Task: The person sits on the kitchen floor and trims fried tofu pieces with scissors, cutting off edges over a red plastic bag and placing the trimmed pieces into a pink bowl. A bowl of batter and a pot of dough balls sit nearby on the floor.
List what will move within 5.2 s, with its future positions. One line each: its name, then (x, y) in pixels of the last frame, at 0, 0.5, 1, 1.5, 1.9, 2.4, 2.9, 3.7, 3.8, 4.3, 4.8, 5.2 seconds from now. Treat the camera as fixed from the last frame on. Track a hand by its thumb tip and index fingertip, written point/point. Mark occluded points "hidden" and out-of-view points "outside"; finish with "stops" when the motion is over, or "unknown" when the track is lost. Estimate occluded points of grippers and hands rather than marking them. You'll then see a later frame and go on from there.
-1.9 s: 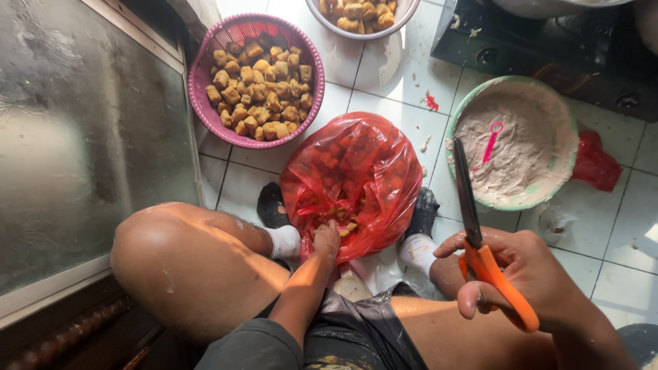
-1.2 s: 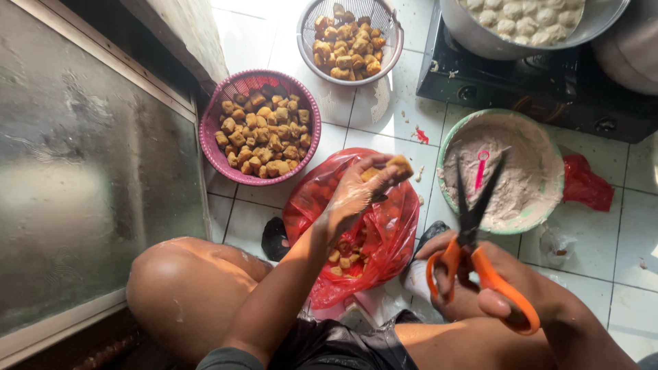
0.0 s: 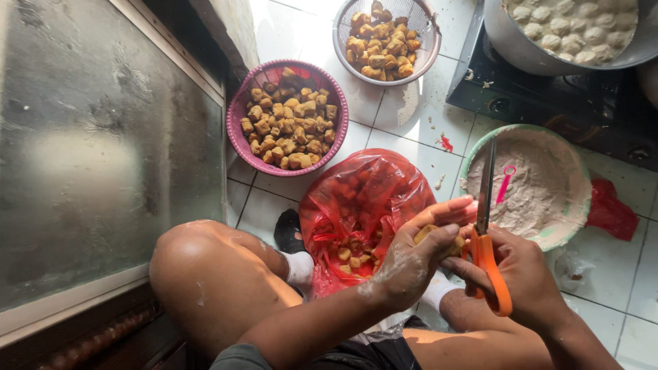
orange-handled scissors: (482, 238) (499, 236) (453, 283) (445, 284) (450, 284) (441, 265) (474, 245) (518, 215) (498, 218) (453, 283) (456, 270) (458, 249)
fried tofu piece: (452, 242) (443, 217) (414, 193) (398, 190) (417, 211) (414, 216) (391, 193) hidden hidden hidden hidden hidden
fried tofu piece: (425, 235) (406, 216) (382, 209) (371, 214) (385, 227) (391, 237) (388, 223) (466, 209) (454, 194) (416, 187) (442, 227) (403, 200)
left hand: (443, 222)/(456, 193) (438, 214)/(444, 209) (403, 194)/(419, 191) (387, 192)/(398, 189) (408, 212)/(417, 208) (417, 237)/(422, 210) (381, 193)/(397, 198) (458, 215)/(464, 199) (442, 196)/(454, 187) (412, 201)/(421, 186) (441, 256)/(442, 219) (399, 203)/(404, 189)
right hand: (450, 268)/(454, 247) (470, 263)/(469, 238) (492, 333)/(425, 296) (479, 337)/(415, 296) (488, 337)/(419, 301) (429, 305)/(421, 275) (453, 274)/(447, 261) (478, 232)/(475, 224) (465, 243)/(464, 230) (485, 336)/(421, 300) (442, 310)/(426, 273) (445, 277)/(434, 262)

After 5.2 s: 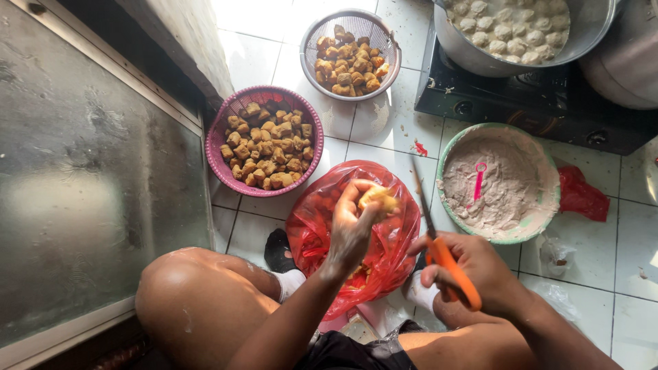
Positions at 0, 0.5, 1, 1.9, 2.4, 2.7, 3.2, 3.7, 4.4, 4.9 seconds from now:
orange-handled scissors: (435, 241) (457, 229) (443, 232) (455, 240) (435, 280) (445, 268) (456, 226) (457, 225) (432, 257) (424, 269)
fried tofu piece: hidden hidden hidden (401, 198) (395, 206) (375, 209) (420, 228) (410, 210) (366, 209) (355, 166)
left hand: (376, 205)/(379, 192) (356, 117)/(342, 105) (353, 281)/(354, 252) (404, 175)/(408, 187) (375, 191)/(387, 194) (356, 197)/(372, 200) (415, 216)/(422, 208) (409, 209)/(416, 207) (386, 208)/(386, 210) (346, 174)/(349, 157)
right hand: (426, 269)/(415, 256) (442, 262)/(432, 242) (433, 271)/(417, 244) (441, 279)/(426, 250) (445, 318)/(433, 315) (442, 312)/(429, 289) (429, 253)/(431, 239) (438, 256)/(430, 246) (425, 305)/(418, 281) (424, 316)/(413, 294)

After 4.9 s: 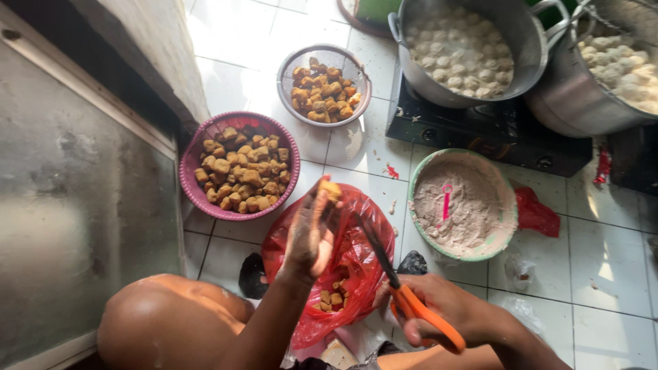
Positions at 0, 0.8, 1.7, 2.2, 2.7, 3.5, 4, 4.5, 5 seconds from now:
orange-handled scissors: (397, 288) (419, 280) (420, 284) (420, 288) (405, 307) (397, 295) (398, 297) (443, 303) (440, 297)
fried tofu piece: hidden hidden hidden (358, 217) (364, 234) hidden hidden hidden hidden
fried tofu piece: hidden hidden hidden (339, 218) (335, 231) (330, 211) (367, 248) hidden hidden
left hand: (321, 197)/(324, 181) (301, 195)/(301, 189) (333, 323)/(327, 327) (352, 216)/(355, 208) (357, 240)/(358, 223) (316, 216)/(338, 202) (365, 254)/(387, 250) (329, 252)/(334, 259) (329, 326)/(326, 306)
right hand: (398, 333)/(388, 313) (417, 327)/(398, 302) (410, 337)/(401, 302) (425, 327)/(392, 296) (445, 348)/(381, 331) (424, 344)/(375, 321) (409, 350)/(380, 323) (440, 355)/(418, 318) (432, 345)/(416, 310)

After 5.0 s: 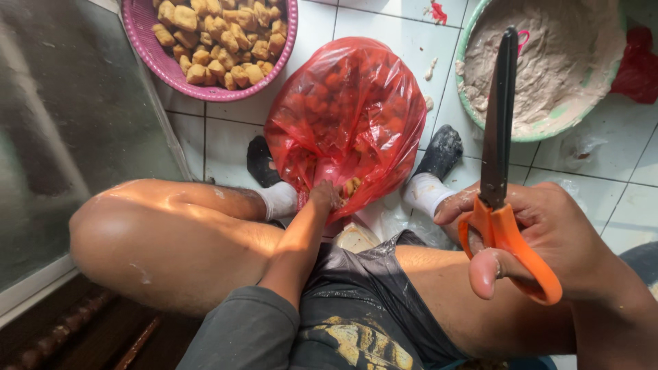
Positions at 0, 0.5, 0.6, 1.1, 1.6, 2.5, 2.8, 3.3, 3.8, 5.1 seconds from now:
orange-handled scissors: (492, 208) (484, 205) (486, 201) (455, 220) (475, 171) (435, 222) (446, 200) (435, 213) (461, 207) (458, 209)
fried tofu piece: hidden hidden hidden (392, 73) (322, 43) hidden hidden hidden hidden hidden
fried tofu piece: hidden hidden hidden (351, 75) (295, 65) (363, 96) (374, 103) (346, 67) (352, 85) hidden
left hand: (346, 202)/(343, 182) (344, 192)/(340, 183) (344, 184)/(339, 176) (364, 80)/(390, 49) (317, 53)/(317, 39) (340, 96)/(373, 96) (349, 107)/(379, 94) (323, 74)/(344, 49) (347, 86)/(340, 65) (369, 157)/(370, 146)
right hand: (469, 270)/(452, 218) (468, 266)/(450, 213) (473, 257)/(451, 208) (507, 304)/(411, 216) (457, 223)/(444, 182) (471, 296)/(415, 239) (431, 260)/(428, 216) (472, 293)/(417, 232) (450, 273)/(438, 225) (452, 279)/(432, 216)

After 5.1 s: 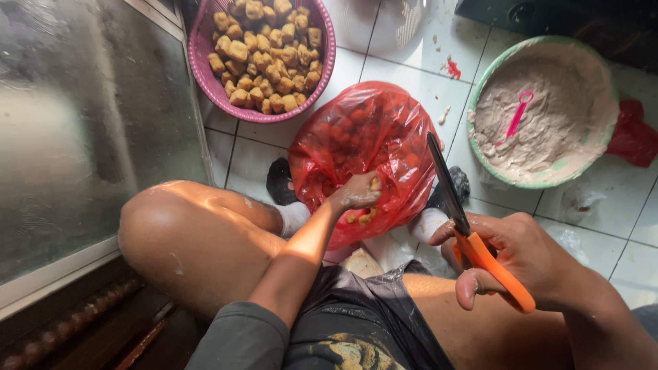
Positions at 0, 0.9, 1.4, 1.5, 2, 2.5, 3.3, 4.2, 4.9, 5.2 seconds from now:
orange-handled scissors: (466, 236) (433, 234) (444, 223) (438, 225) (437, 234) (500, 217) (481, 219) (461, 248) (457, 226) (457, 223)
fried tofu piece: (375, 185) (401, 163) hidden hidden hidden hidden hidden hidden hidden hidden
fried tofu piece: hidden (365, 162) (387, 131) (390, 126) (404, 142) (292, 103) hidden hidden hidden hidden
fried tofu piece: hidden hidden hidden hidden hidden hidden hidden (399, 121) (404, 137) (343, 87)
left hand: (381, 189)/(383, 180) (388, 168)/(376, 146) (352, 104)/(352, 104) (374, 122)/(388, 116) (393, 150)/(419, 139) (315, 107)/(298, 95) (374, 210)/(365, 204) (388, 121)/(406, 106) (388, 130)/(403, 141) (329, 82)/(339, 65)
right hand: (457, 299)/(441, 243) (419, 298)/(408, 243) (433, 280)/(422, 230) (445, 281)/(413, 240) (476, 299)/(420, 258) (495, 266)/(472, 232) (463, 277)/(459, 236) (506, 322)/(419, 256) (441, 272)/(431, 228) (447, 273)/(431, 230)

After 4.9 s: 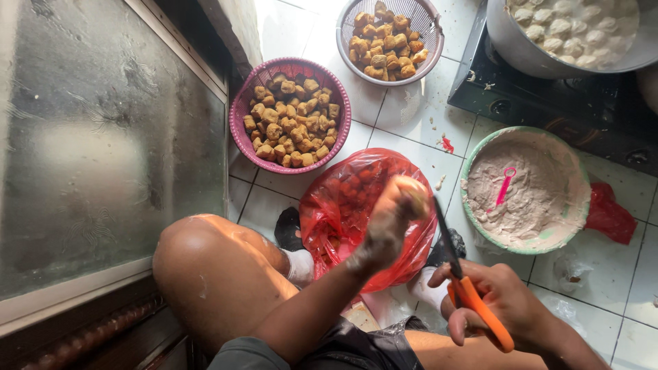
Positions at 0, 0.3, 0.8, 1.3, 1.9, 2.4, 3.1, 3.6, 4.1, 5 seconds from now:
orange-handled scissors: (459, 279) (459, 275) (445, 282) (447, 289) (454, 276) (441, 293) (425, 278) (433, 270) (488, 261) (457, 269)
fried tofu piece: (413, 197) (361, 154) hidden hidden hidden hidden hidden hidden hidden hidden
fried tofu piece: hidden hidden (409, 187) (391, 184) (395, 181) hidden hidden hidden hidden hidden
left hand: (400, 190)/(412, 200) (351, 149)/(360, 137) (403, 190)/(407, 160) (390, 189)/(385, 163) (386, 180)/(382, 166) (373, 236)/(365, 235) (378, 285)/(382, 264) (379, 286)/(373, 278) (416, 198)/(421, 215) (405, 195)/(416, 201)
right hand: (447, 319)/(435, 280) (452, 320)/(435, 281) (484, 327)/(416, 294) (474, 341)/(417, 298) (438, 324)/(430, 288) (429, 352)/(420, 294) (416, 328)/(411, 272) (422, 307)/(423, 271) (483, 308)/(449, 258) (460, 317)/(436, 281)

